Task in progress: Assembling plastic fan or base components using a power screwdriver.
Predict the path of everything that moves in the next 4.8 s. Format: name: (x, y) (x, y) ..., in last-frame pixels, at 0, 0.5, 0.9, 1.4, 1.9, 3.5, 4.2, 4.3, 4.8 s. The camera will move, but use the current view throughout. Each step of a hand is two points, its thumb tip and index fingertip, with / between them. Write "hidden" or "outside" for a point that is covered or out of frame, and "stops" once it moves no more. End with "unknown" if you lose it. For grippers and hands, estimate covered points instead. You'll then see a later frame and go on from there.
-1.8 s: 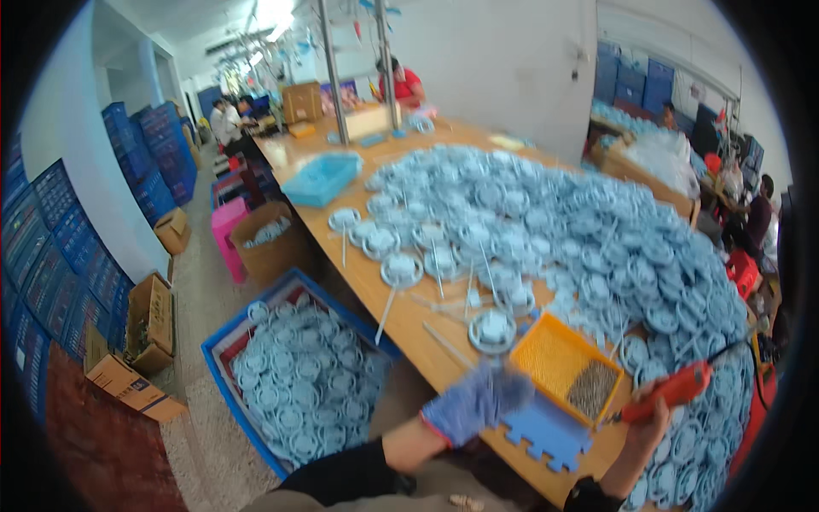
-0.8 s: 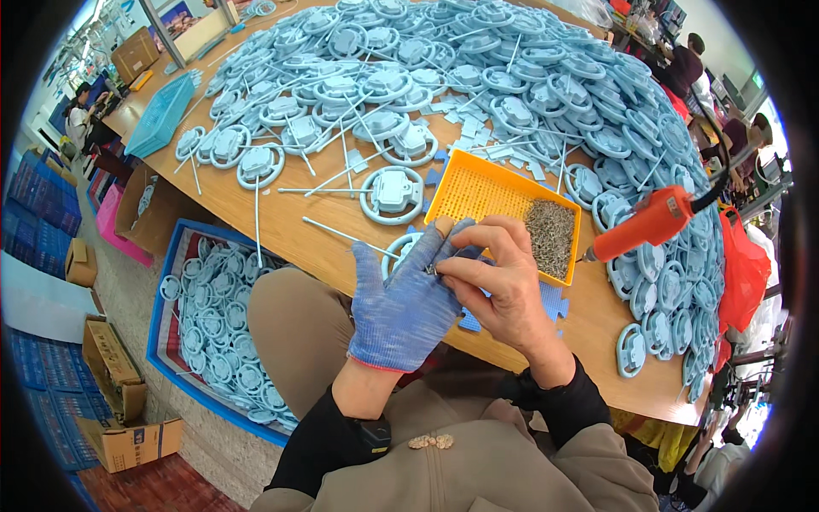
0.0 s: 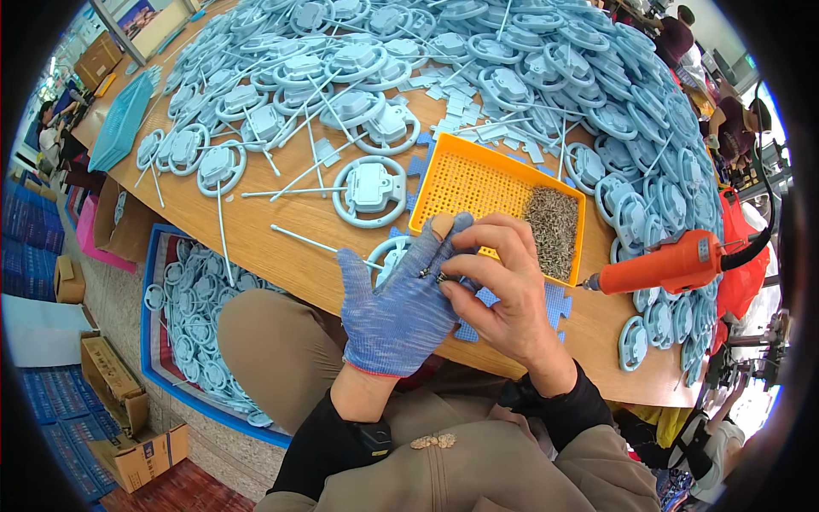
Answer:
orange electric screwdriver: (663, 265) (663, 265) (663, 265) (663, 265) (663, 265) (670, 242) (681, 222) (676, 209) (693, 221)
light blue plastic wheel with rod: (397, 262) (397, 262) (397, 262) (397, 262) (397, 262) (397, 262) (421, 283) (432, 286) (424, 280)
left hand: (334, 247)/(447, 218) (339, 243)/(450, 215) (338, 247)/(455, 217) (351, 239)/(459, 216) (491, 189)/(516, 175) (568, 210)/(573, 179) (413, 312)/(414, 266) (423, 314)/(428, 269) (546, 277)/(541, 225)
right hand: (450, 291)/(454, 273) (465, 269)/(467, 257) (461, 281)/(464, 269) (477, 275)/(481, 258) (542, 310)/(541, 306) (632, 259)/(650, 214) (626, 220)/(624, 184) (620, 206)/(621, 172) (673, 235)/(659, 198)

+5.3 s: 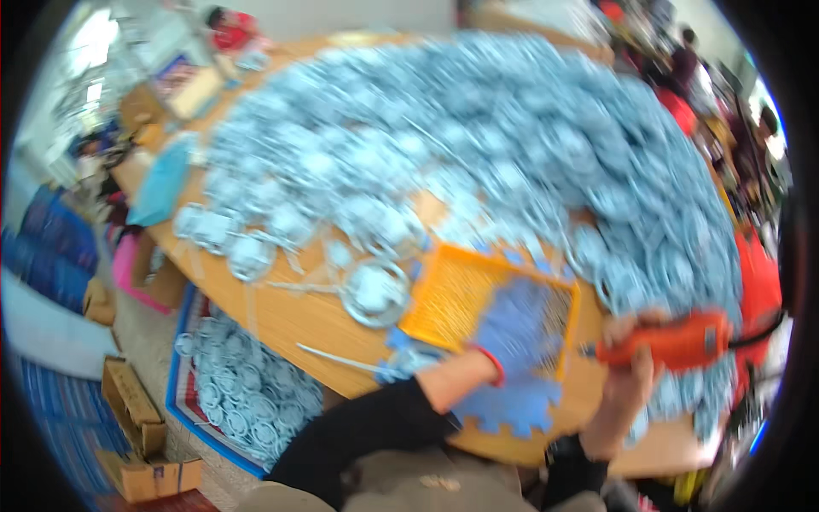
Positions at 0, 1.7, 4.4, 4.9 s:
orange electric screwdriver: (668, 342) (639, 377) hidden hidden
yellow perforated tray of screws: (490, 311) (497, 294) (486, 297) (485, 298)
left hand: (550, 332)/(542, 283) (561, 280)/(566, 256) (500, 359)/(504, 337) (496, 356)/(503, 340)
right hand: (639, 352)/(643, 312) (579, 388)/(608, 339) unknown

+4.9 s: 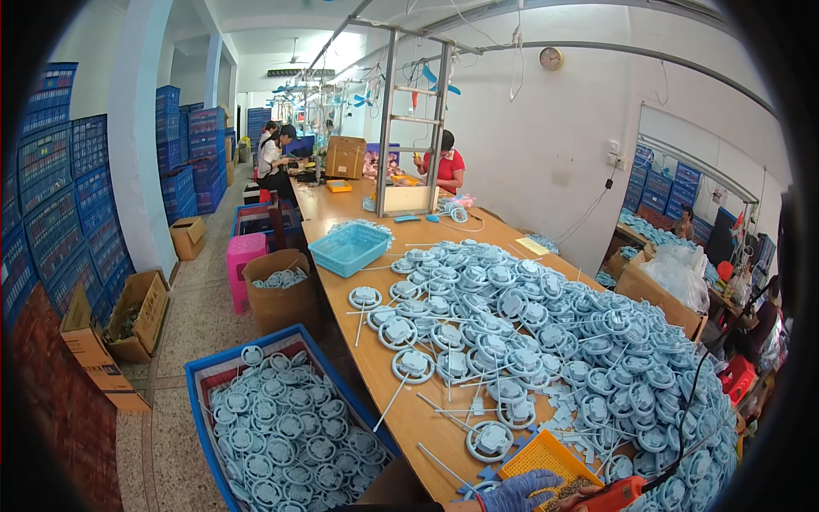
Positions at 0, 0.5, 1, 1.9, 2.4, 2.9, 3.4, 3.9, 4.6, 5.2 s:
orange electric screwdriver: hidden (610, 497) (605, 493) (623, 471) (609, 479) (604, 478) (589, 493) (573, 491) (604, 481) (598, 478)
light blue plastic wheel with rod: (486, 492) (486, 492) (486, 492) (481, 506) outside outside outside outside hidden hidden
left hand: (538, 504)/(549, 495) (540, 501)/(552, 490) (538, 501)/(548, 492) outside/(522, 484) outside/(515, 490) outside/(514, 484) outside/(519, 481) outside/(520, 482) (413, 488)/(434, 453) (474, 455)/(503, 420)

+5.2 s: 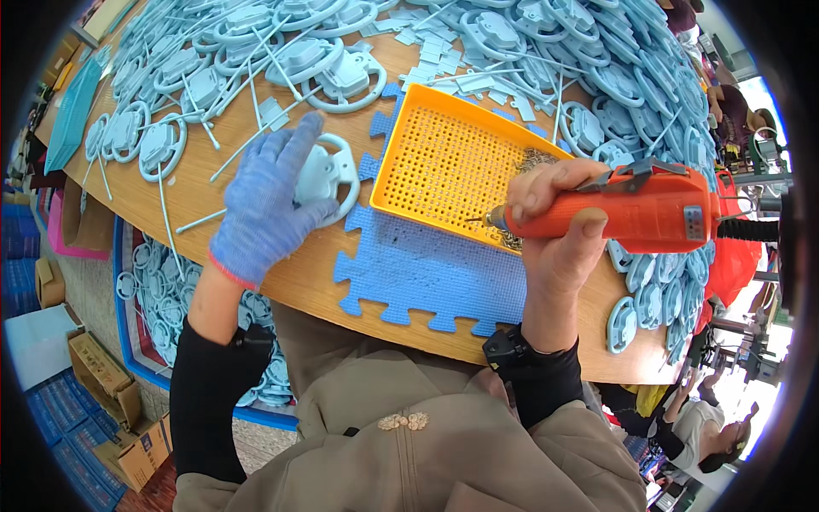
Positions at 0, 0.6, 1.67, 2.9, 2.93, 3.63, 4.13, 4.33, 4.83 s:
orange electric screwdriver: (614, 209) (610, 311) (590, 304) (616, 333) (618, 334) (573, 311) (644, 299) (654, 244) (624, 200)
light blue plastic wheel with rod: (319, 179) (410, 279) (411, 279) (404, 273) (405, 273) (409, 276) (312, 331) hidden hidden
light blue plastic wheel with rod: (161, 146) (161, 146) (161, 146) (161, 146) (161, 146) (161, 146) (161, 146) (161, 146) (238, 168)
left hand: (320, 202)/(315, 117) (430, 298)/(423, 214) (431, 299)/(422, 215) (434, 301)/(434, 276) (434, 301)/(433, 275) (436, 299)/(423, 225) (348, 351)/(330, 285) (221, 265)/(174, 206) (247, 174)/(208, 121)
right hand: (591, 231)/(562, 169) (614, 385)/(545, 237) (597, 375)/(532, 237) (650, 426)/(589, 286) (650, 428)/(588, 290) (526, 389)/(507, 258) (652, 360)/(596, 244) (663, 285)/(604, 181) (606, 225)/(575, 156)

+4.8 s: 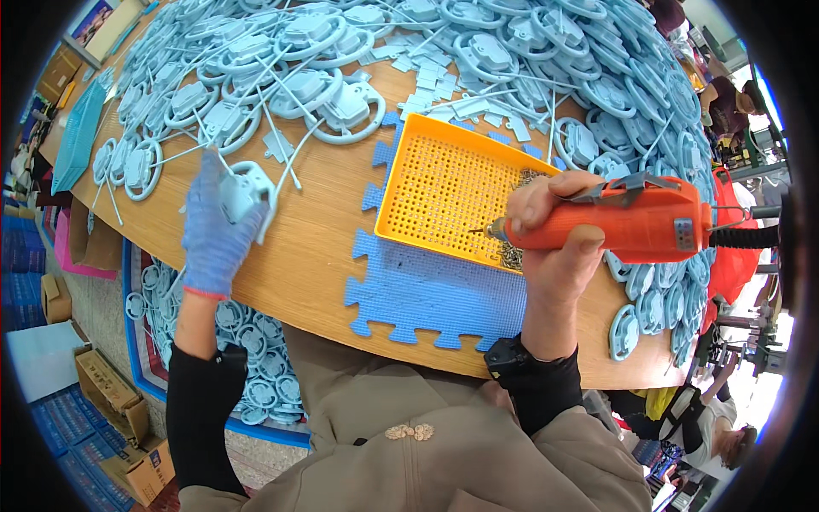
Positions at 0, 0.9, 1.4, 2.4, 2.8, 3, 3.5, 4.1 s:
orange electric screwdriver: (608, 219) (612, 300) (573, 317) (618, 228) (630, 243) (651, 277) (565, 335) (625, 271)
light blue plastic wheel with rod: (243, 200) (416, 299) (413, 300) hidden hidden hidden hidden hidden
light blue plastic wheel with rod: (346, 110) (346, 110) (346, 110) (339, 128) (369, 313) (386, 317) (385, 318) (232, 387)
left hand: (252, 204)/(211, 154) (437, 318)/(419, 242) (445, 317)/(422, 245) (310, 169)/(317, 117) (304, 320)/(302, 290) (341, 333)/(354, 306) (345, 327)/(370, 298) (239, 376)/(237, 350)
right hand: (589, 245)/(560, 179) (631, 383)/(561, 259) (519, 375)/(492, 270) (603, 250)/(562, 194) (612, 261)/(578, 197) (652, 320)/(593, 218) (492, 390)/(467, 284) (609, 294)/(585, 237)

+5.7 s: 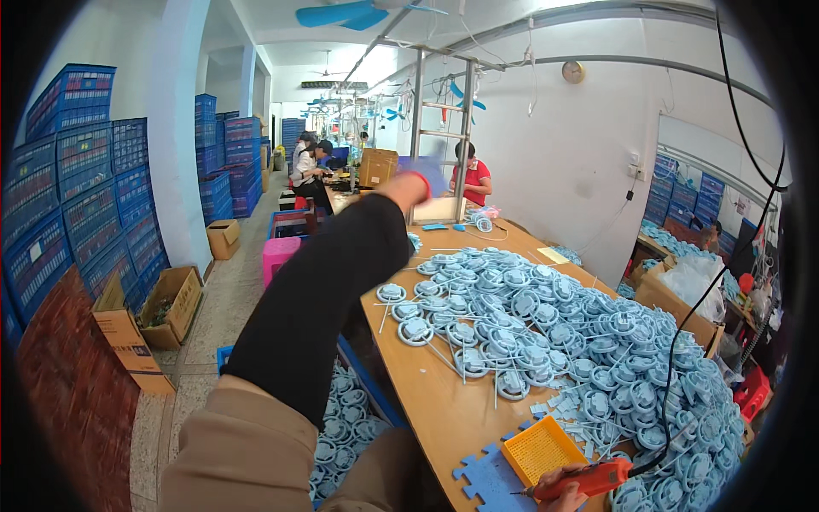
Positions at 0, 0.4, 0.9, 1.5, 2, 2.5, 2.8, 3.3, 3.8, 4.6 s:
orange electric screwdriver: (586, 480) (577, 480) (579, 495) (595, 440) (588, 427) (605, 479) hidden hidden hidden (621, 464)
light blue plastic wheel with rod: (415, 330) (415, 330) (415, 330) (415, 330) (430, 374) (440, 389) stops
left hand: (422, 188)/(425, 155) (357, 166)/(346, 131) (371, 249)/(375, 216) (409, 302)/(398, 283) (463, 323)/(458, 307) (487, 332)/(483, 331) (472, 215)/(471, 184) (439, 163)/(416, 124) (404, 161)/(387, 124) (393, 152)/(379, 119)
right hand: (561, 472)/(567, 457) (556, 480)/(554, 469) (568, 501)/(566, 483) (588, 461)/(568, 438) (583, 452)/(564, 423) (597, 475)/(582, 463) (601, 488)/(588, 476) (589, 489)/(580, 474) (584, 489)/(576, 472) (582, 499)/(576, 473)

